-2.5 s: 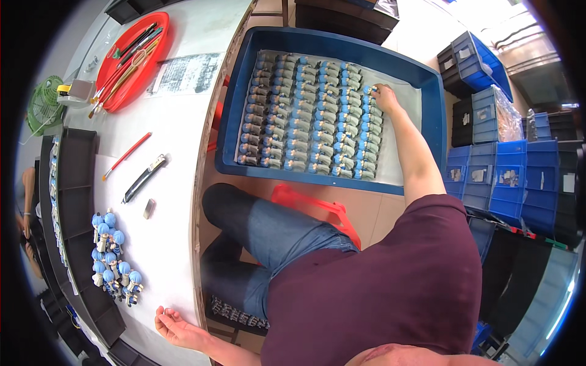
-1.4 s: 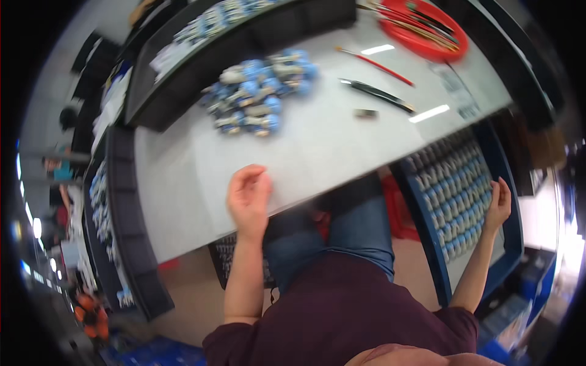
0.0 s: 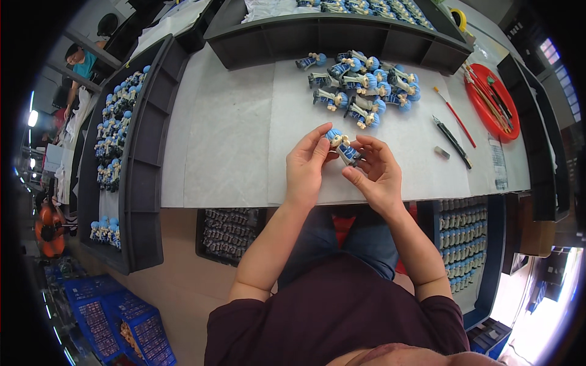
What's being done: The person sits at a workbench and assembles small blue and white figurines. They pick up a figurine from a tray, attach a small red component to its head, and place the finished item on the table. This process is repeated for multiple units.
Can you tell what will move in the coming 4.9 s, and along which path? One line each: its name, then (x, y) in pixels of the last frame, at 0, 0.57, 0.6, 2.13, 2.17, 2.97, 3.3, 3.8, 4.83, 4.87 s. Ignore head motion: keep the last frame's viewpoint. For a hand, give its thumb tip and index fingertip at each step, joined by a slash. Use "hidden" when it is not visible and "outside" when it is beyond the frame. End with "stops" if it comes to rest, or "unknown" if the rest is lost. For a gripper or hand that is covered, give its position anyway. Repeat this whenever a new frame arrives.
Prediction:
blue-haired figurine: (342, 146) (344, 151) (344, 151) (354, 159) (354, 159) (356, 169) stops
small red and gray eraser block: (442, 153) (442, 153) (442, 153) (439, 156) (433, 153) (379, 160) (368, 160) (367, 160) (370, 157) (372, 155)
left hand: (327, 138)/(331, 124) (328, 140)/(334, 129) (328, 141)/(334, 130) (354, 170)/(347, 150) (355, 171)/(348, 151) (359, 180)/(353, 161) stops
right hand: (345, 171)/(356, 140) (340, 176)/(353, 142) (339, 176)/(353, 142) (438, 153)/(440, 145) (432, 154)/(433, 146) (378, 156)/(387, 144) (371, 158)/(382, 152) (370, 157)/(380, 151) (376, 156)/(384, 156) (376, 156)/(385, 155)

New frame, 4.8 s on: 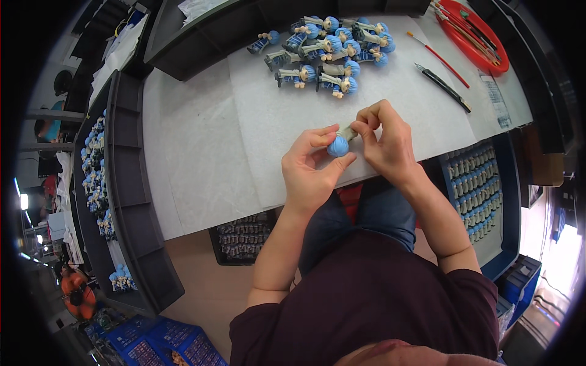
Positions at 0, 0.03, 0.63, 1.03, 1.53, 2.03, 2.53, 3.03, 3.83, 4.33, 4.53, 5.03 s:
small red and gray eraser block: (355, 127) (358, 124) (353, 132) (361, 131) (362, 122) (363, 119) (358, 120) (353, 121) (355, 122) (356, 121) (367, 118) (353, 123)
right hand: (362, 123)/(371, 121) (362, 123)/(372, 121) (359, 125)/(370, 121) (363, 123)/(370, 96) (356, 121)/(361, 91) (362, 119)/(372, 102) (359, 122)/(365, 111) (357, 123)/(363, 113) (359, 128)/(361, 119) (367, 125)/(365, 116) (374, 122)/(374, 112) (362, 130)/(360, 120)

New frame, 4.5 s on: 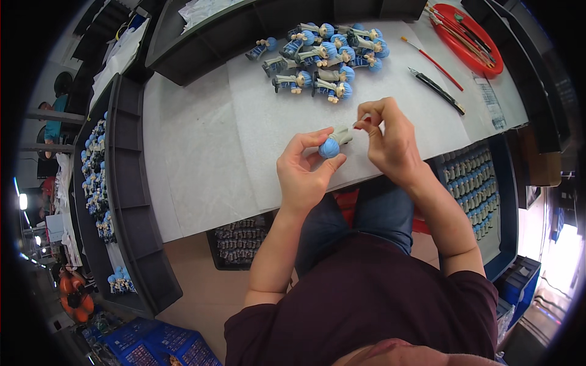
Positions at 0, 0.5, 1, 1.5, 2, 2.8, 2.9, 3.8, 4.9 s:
blue-haired figurine: (335, 143) (335, 143) (334, 145) (334, 146) (332, 138) (332, 141) (331, 141) (329, 137) (442, 126)
small red and gray eraser block: (362, 123) (348, 128) (344, 132) (377, 114) (410, 103) stops
right hand: (369, 127)/(368, 117) (358, 135)/(355, 125) (356, 136)/(356, 127) (381, 113)/(385, 106) (374, 132)/(381, 103) (350, 140)/(345, 124) (349, 138)/(342, 131) (342, 152)/(347, 110) (427, 138)/(442, 118)

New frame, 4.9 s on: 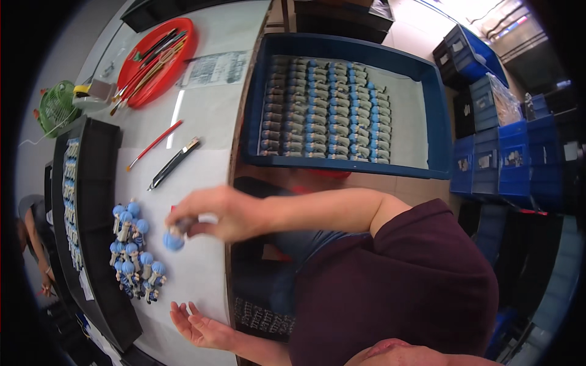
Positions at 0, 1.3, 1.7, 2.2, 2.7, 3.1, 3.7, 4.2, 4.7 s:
blue-haired figurine: (179, 232) (375, 80) (375, 80) (375, 80) (375, 80) hidden hidden hidden hidden
blue-haired figurine: (126, 226) (126, 226) (126, 226) (126, 226) (126, 226) (126, 226) (126, 226) (114, 244) (182, 297)
left hand: (188, 317)/(171, 310) (184, 316)/(173, 307) (184, 316)/(174, 306) (185, 317)/(175, 307) (186, 317)/(176, 307) (190, 314)/(179, 305) (200, 295)/(188, 291) (198, 293)/(184, 287) (179, 314)/(169, 302)
right hand: (199, 229)/(176, 218) (384, 106)/(375, 103) (393, 156)/(383, 155) (393, 137)/(386, 136) (390, 114)/(387, 114) (384, 90)/(381, 86) (178, 209)/(158, 215) (125, 240)/(107, 246) (195, 298)/(179, 290)

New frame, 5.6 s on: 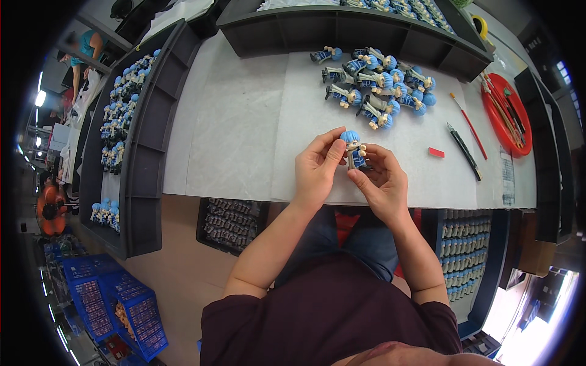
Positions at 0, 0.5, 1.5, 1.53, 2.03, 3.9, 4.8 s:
blue-haired figurine: (353, 149) (355, 155) (361, 153) (361, 154) (371, 164) (377, 170) (376, 170)
small red and gray eraser block: (436, 153) (436, 153) (436, 153) (436, 153) (438, 148) (390, 162) (389, 163)
left hand: (340, 142)/(344, 129) (343, 143)/(346, 131) (354, 162)/(351, 135) (355, 164)/(351, 135) (370, 178)/(366, 157) (374, 185)/(375, 166) (375, 186)/(375, 168)
right hand: (351, 172)/(362, 145) (348, 177)/(363, 147) (368, 167)/(384, 143) (372, 166)/(386, 144) (439, 155)/(441, 143) (392, 167)/(396, 161) (395, 166)/(397, 161)

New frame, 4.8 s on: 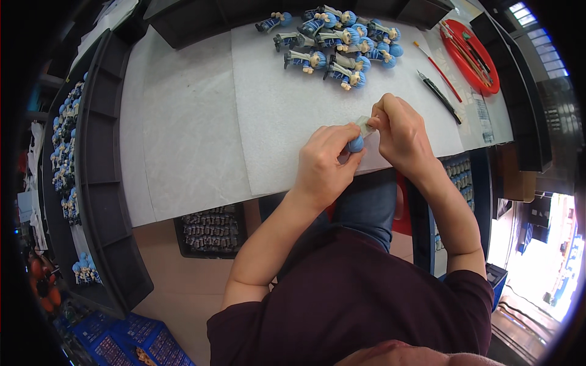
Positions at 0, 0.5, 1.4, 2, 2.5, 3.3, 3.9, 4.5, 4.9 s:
small red and gray eraser block: (371, 124) (370, 125) (367, 127) (372, 123) (369, 123) (369, 126) (379, 125) (365, 134) (408, 104)
right hand: (377, 126)/(381, 120) (378, 125)/(381, 122) (377, 121)/(382, 121) (378, 124)/(382, 123) (377, 120)/(383, 119) (375, 124)/(382, 124) (376, 123)/(399, 128) (372, 129)/(379, 131) (403, 103)/(415, 107)

